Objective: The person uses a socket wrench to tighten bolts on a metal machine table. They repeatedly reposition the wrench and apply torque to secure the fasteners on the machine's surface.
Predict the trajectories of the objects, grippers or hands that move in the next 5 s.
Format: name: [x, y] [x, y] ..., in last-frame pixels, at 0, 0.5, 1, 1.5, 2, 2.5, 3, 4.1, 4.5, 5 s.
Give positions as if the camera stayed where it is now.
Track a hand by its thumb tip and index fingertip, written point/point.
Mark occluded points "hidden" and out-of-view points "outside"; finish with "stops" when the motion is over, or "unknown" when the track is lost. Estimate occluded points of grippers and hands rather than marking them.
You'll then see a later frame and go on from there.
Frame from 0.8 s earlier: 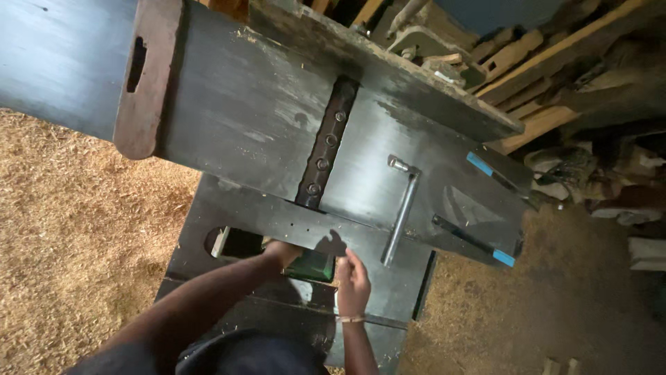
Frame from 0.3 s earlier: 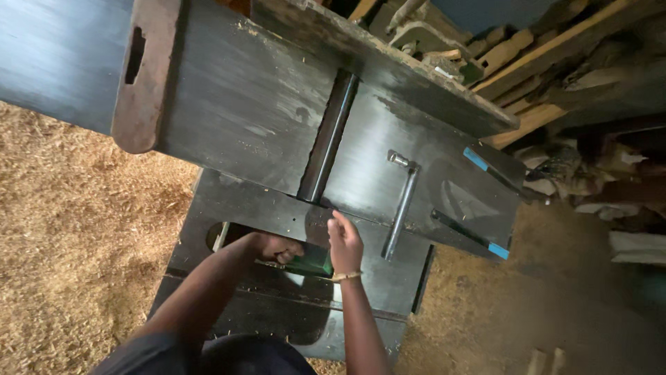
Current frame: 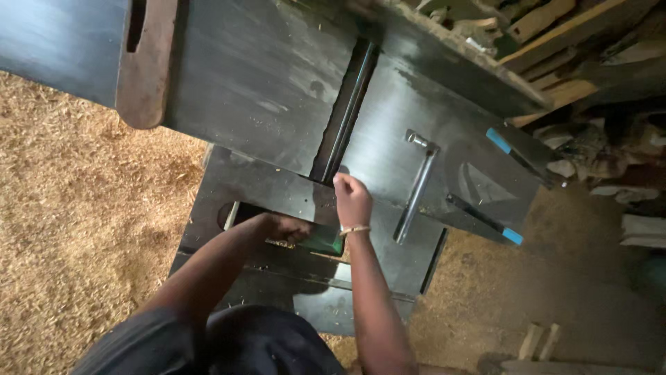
left hand: [313, 232]/[308, 232] [317, 230]/[317, 236] [317, 228]/[312, 235] [316, 227]/[308, 235] [317, 227]/[307, 235] [304, 238]/[297, 240] [342, 163]/[326, 159] [325, 174]/[325, 165] [337, 168]/[335, 161] [331, 171]/[328, 169]
right hand: [336, 178]/[339, 176] [325, 172]/[330, 174] [327, 171]/[331, 173] [327, 171]/[337, 170] [323, 170]/[328, 173] [327, 170]/[331, 175] [319, 174]/[328, 168] [323, 176]/[326, 175] stops

